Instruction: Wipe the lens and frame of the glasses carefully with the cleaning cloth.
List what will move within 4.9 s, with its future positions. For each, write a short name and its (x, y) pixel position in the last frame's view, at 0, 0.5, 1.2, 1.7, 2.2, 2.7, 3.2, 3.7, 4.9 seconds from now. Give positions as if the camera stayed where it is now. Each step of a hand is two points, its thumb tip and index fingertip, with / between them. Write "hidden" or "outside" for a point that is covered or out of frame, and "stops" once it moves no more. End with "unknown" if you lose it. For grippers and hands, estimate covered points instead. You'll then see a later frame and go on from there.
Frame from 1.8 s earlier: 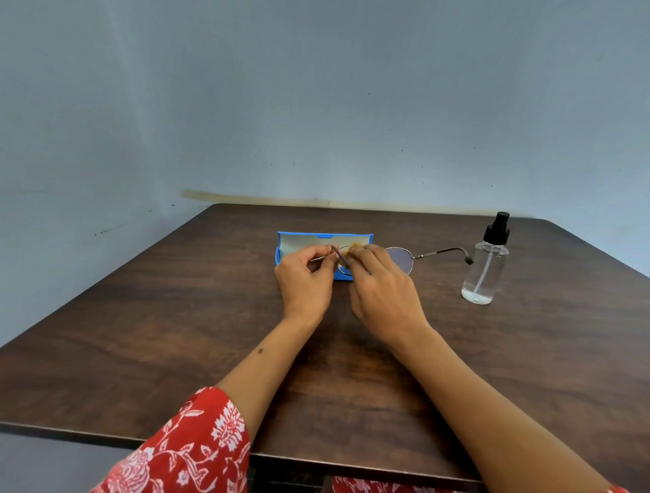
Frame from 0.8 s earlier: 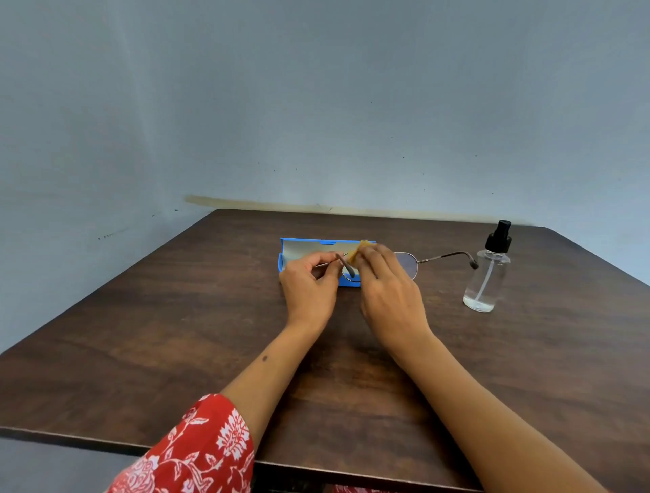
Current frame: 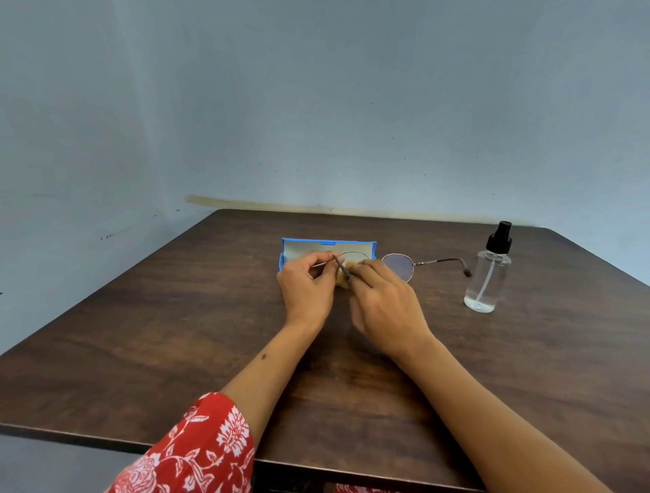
yellow cleaning cloth: (345, 272) (358, 253) (346, 269) (338, 279) (363, 250) (350, 267) (350, 267) (347, 271) (347, 272)
right hand: (358, 287)/(351, 278) (371, 276)/(362, 262) (359, 288)/(348, 272) (354, 295)/(343, 283) (378, 269)/(370, 252) (363, 282)/(353, 269) stops

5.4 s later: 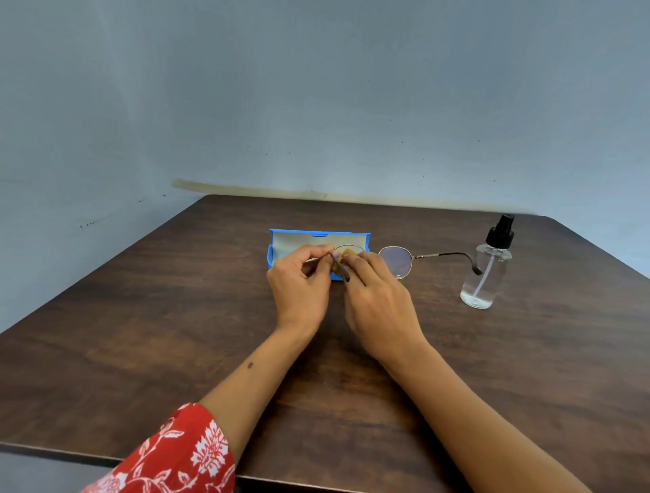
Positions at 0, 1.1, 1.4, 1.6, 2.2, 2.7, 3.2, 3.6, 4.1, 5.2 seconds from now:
metal-framed glasses: (374, 255) (381, 255) (378, 252) (375, 253) (377, 257) (376, 257) (371, 256) (378, 255) (378, 257) (359, 247)
yellow cleaning cloth: (343, 259) (356, 246) (351, 249) (353, 248) (344, 264) (344, 262) (342, 271) (355, 248) (354, 249) (358, 281)
left hand: (332, 253)/(335, 244) (339, 254)/(341, 243) (337, 253)/(339, 242) (334, 254)/(336, 243) (335, 255)/(338, 246) (335, 255)/(337, 246) (332, 253)/(333, 245) (336, 256)/(338, 248) (336, 256)/(338, 247) (319, 246)/(319, 240)
right hand: (357, 279)/(348, 258) (368, 273)/(360, 253) (367, 271)/(359, 256) (362, 279)/(351, 257) (358, 281)/(346, 263) (357, 281)/(344, 264) (348, 285)/(338, 273) (367, 271)/(356, 256) (361, 274)/(353, 260) (368, 281)/(365, 286)

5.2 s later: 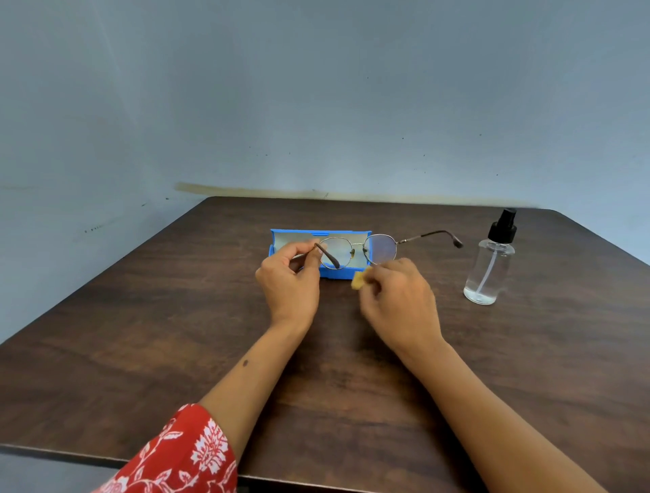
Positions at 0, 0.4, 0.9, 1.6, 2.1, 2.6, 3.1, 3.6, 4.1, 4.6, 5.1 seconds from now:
metal-framed glasses: (360, 245) (370, 254) (368, 255) (352, 246) (358, 250) stops
yellow cleaning cloth: (360, 280) (405, 270) (404, 267) (413, 263) (404, 250) (382, 258) (375, 256) (393, 251) (389, 253) (372, 253) (374, 254)
left hand: (320, 246)/(320, 240) (330, 250)/(333, 242) (329, 256)/(324, 251) (314, 253)/(310, 247) (320, 256)/(322, 249) (324, 248)/(321, 242) stops
right hand: (370, 279)/(367, 285) (418, 271)/(408, 265) (418, 272)/(408, 262) (414, 259)/(418, 257) (407, 258)/(403, 245) (379, 273)/(380, 262) (376, 276)/(374, 262) (397, 267)/(394, 256) (392, 270)/(388, 258) (375, 276)/(373, 260) (382, 275)/(377, 259)

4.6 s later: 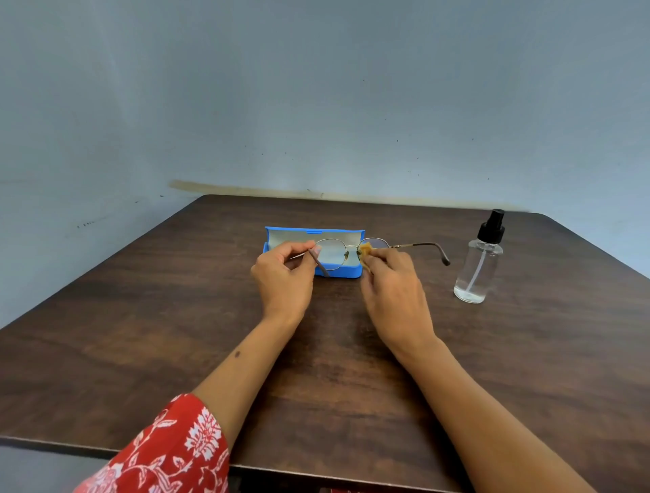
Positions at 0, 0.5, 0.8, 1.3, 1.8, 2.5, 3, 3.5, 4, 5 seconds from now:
yellow cleaning cloth: (365, 252) (367, 252) (364, 252) (366, 253) (378, 252) (381, 248) (376, 245) (366, 242) stops
right hand: (368, 274)/(366, 259) (374, 273)/(370, 258) (368, 270)/(365, 255) (372, 267)/(370, 253) (381, 265)/(379, 256) (385, 261)/(383, 251) (381, 266)/(377, 246) (376, 283)/(368, 251) (380, 284)/(373, 254) (370, 274)/(367, 253)

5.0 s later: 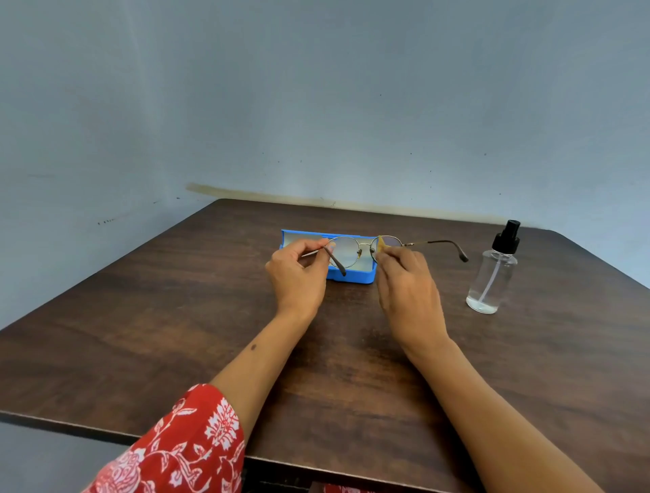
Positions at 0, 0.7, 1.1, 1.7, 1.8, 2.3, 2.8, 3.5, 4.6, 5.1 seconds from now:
metal-framed glasses: (366, 245) (365, 246) (365, 246) (362, 245) (363, 244) (367, 246) (359, 249) (377, 265) (389, 249) (380, 238)
yellow cleaning cloth: (382, 246) (391, 248) (391, 250) (377, 254) (393, 248) (398, 248) (412, 272) (408, 266) (407, 270) (392, 216)
left hand: (330, 243)/(329, 237) (331, 242)/(329, 238) (330, 242)/(328, 236) (328, 240)/(326, 236) (328, 241)/(325, 235) (331, 242)/(329, 238) (322, 245)/(323, 244) (339, 250)/(334, 246) (350, 230)/(357, 242) (343, 225)/(349, 240)
right hand: (384, 279)/(381, 258) (391, 274)/(388, 261) (392, 272)/(390, 261) (378, 274)/(376, 261) (394, 270)/(392, 261) (400, 271)/(398, 261) (411, 269)/(408, 266) (421, 251)/(413, 260) (416, 268)/(416, 266) (393, 230)/(393, 213)

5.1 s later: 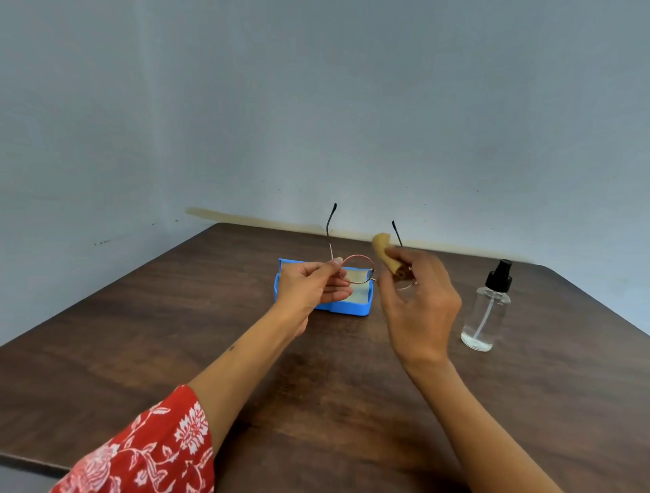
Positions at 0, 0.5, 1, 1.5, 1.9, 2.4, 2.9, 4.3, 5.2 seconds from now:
yellow cleaning cloth: (388, 253) (349, 270) (352, 270) (355, 270) (352, 268) (349, 268) (359, 265) (353, 265) (350, 269)
right hand: (389, 267)/(389, 250) (355, 282)/(346, 277) (357, 287)/(348, 275) (361, 290)/(352, 276) (348, 289)/(347, 273) (348, 291)/(344, 275) (358, 285)/(354, 270) (360, 288)/(350, 271) (356, 292)/(348, 279)

